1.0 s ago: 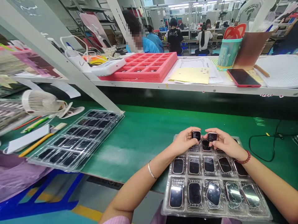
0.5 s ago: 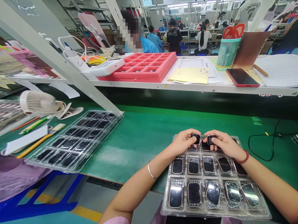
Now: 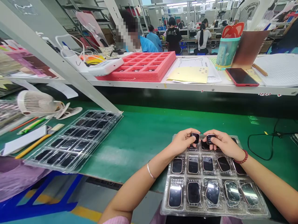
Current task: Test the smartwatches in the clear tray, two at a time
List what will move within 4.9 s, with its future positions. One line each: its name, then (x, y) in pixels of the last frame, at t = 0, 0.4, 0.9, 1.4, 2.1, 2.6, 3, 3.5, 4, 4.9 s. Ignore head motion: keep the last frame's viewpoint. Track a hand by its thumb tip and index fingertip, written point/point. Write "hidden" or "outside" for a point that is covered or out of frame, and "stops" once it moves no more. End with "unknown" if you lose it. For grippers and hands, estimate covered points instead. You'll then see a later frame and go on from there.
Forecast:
right hand: (210, 139)/(203, 136) (210, 139)/(204, 132) (209, 141)/(202, 133) (209, 144)/(202, 134) (212, 144)/(203, 132) (210, 142)/(203, 134) (209, 142)/(203, 135) (209, 139)/(203, 139) (209, 141)/(206, 143) (210, 142)/(206, 135)

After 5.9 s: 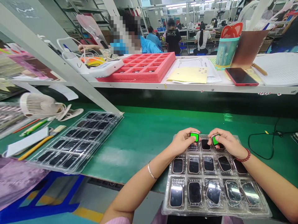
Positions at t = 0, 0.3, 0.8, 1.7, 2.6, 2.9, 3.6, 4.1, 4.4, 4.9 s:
pink-cased smartwatch: (194, 138) (195, 135) (196, 135) (194, 136) (190, 126) (194, 130) (196, 137) stops
pink-cased smartwatch: (216, 140) (213, 136) (215, 138) (210, 138) (218, 126) (215, 130) (214, 137) stops
left hand: (197, 139)/(201, 134) (196, 140)/(200, 130) (196, 142)/(201, 130) (199, 141)/(200, 132) (185, 121)/(197, 128) (196, 134)/(198, 127) (199, 141)/(203, 130) stops
right hand: (213, 137)/(208, 138) (212, 141)/(206, 132) (212, 139)/(208, 136) (211, 144)/(203, 133) (223, 121)/(210, 129) (215, 134)/(210, 128) (210, 141)/(208, 135) stops

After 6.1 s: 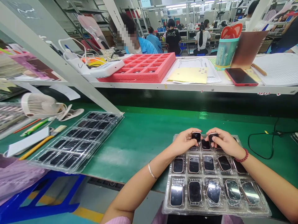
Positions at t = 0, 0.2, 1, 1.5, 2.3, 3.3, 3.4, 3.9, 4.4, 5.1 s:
pink-cased smartwatch: (196, 137) (196, 137) (196, 137) (196, 136) outside (195, 137) (196, 137) (168, 180) (186, 156) (198, 134)
pink-cased smartwatch: (213, 138) (212, 137) (214, 137) (213, 138) (213, 138) (216, 140) (215, 140) (234, 152) (271, 174) (214, 130)
left hand: (198, 142)/(202, 133) (198, 142)/(202, 132) (197, 141)/(202, 132) (195, 144)/(200, 130) outside (198, 145)/(201, 133) (199, 145)/(202, 133) (161, 194)/(181, 149) (178, 171)/(196, 142) (200, 141)/(202, 128)
right hand: (211, 139)/(206, 136) (211, 141)/(206, 136) (211, 141)/(207, 137) (212, 143)/(207, 136) (218, 136)/(209, 131) (214, 141)/(209, 132) (215, 142)/(209, 133) unknown

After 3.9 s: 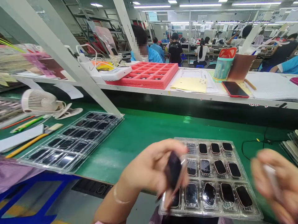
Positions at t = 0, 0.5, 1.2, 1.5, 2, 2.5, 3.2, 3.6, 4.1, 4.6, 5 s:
pink-cased smartwatch: (174, 170) (188, 153) (197, 138) (195, 138) (195, 138) (195, 137) (197, 138) (198, 139) (198, 139) (195, 139) (192, 140)
pink-cased smartwatch: (228, 153) (258, 171) (211, 134) (209, 136) (207, 138) (206, 138) (205, 139) (205, 140) (204, 140) stops
left hand: (169, 180)/(184, 147) (183, 163)/(196, 142) (198, 144)/(200, 133) (198, 143)/(199, 133) (198, 145)/(199, 136) (197, 144)/(199, 134) (199, 140)/(199, 131) (199, 141)/(200, 132) (200, 141)/(200, 133) (197, 144)/(199, 136) (194, 139)/(196, 136)

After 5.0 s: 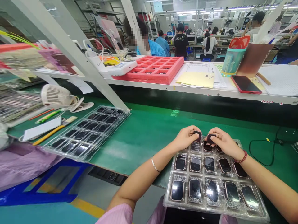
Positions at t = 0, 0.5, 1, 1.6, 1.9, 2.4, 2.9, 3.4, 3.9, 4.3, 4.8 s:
pink-cased smartwatch: (197, 136) (189, 139) (182, 141) hidden hidden hidden hidden hidden hidden hidden hidden
pink-cased smartwatch: (211, 139) (193, 142) stops
pink-cased smartwatch: (208, 146) (208, 146) (209, 140) (200, 126) (201, 128) (200, 129) (200, 130) (198, 130) (200, 128) stops
pink-cased smartwatch: (221, 147) (221, 147) (221, 147) (212, 127) (210, 131) (212, 131) (215, 133) (212, 131) stops
left hand: (199, 135)/(201, 133) (193, 140)/(195, 138) (212, 141)/(213, 138) (202, 127)/(203, 119) (203, 128)/(203, 123) (201, 133)/(203, 126) (202, 128)/(204, 127) (201, 128)/(202, 128) (202, 127)/(203, 120) (201, 127)/(203, 123) (201, 132)/(203, 123)
right hand: (210, 136)/(207, 135) (210, 138)/(209, 141) (219, 143)/(224, 143) (214, 128)/(211, 119) (212, 132)/(208, 126) (211, 134)/(207, 125) (212, 130)/(208, 129) (211, 134)/(207, 127) stops

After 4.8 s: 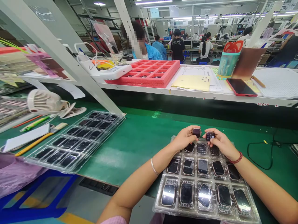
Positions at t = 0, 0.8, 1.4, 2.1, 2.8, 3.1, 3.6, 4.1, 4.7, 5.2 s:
right hand: (209, 140)/(205, 132) (210, 140)/(206, 131) (209, 136)/(205, 134) (211, 134)/(207, 135) (210, 141)/(206, 131) (209, 140)/(205, 132) (210, 141)/(206, 132) stops

